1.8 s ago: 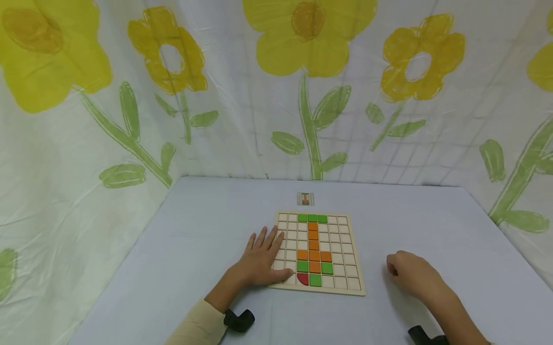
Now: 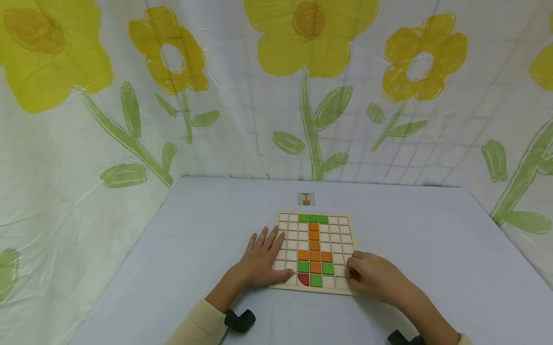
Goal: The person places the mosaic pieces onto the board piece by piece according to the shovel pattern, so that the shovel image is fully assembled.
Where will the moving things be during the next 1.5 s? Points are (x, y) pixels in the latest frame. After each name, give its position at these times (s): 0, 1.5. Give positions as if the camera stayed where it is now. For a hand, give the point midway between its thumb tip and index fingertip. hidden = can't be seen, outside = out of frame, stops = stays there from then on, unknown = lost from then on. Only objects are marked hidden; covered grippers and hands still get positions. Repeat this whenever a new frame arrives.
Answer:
right hand: (350, 280) (322, 286)

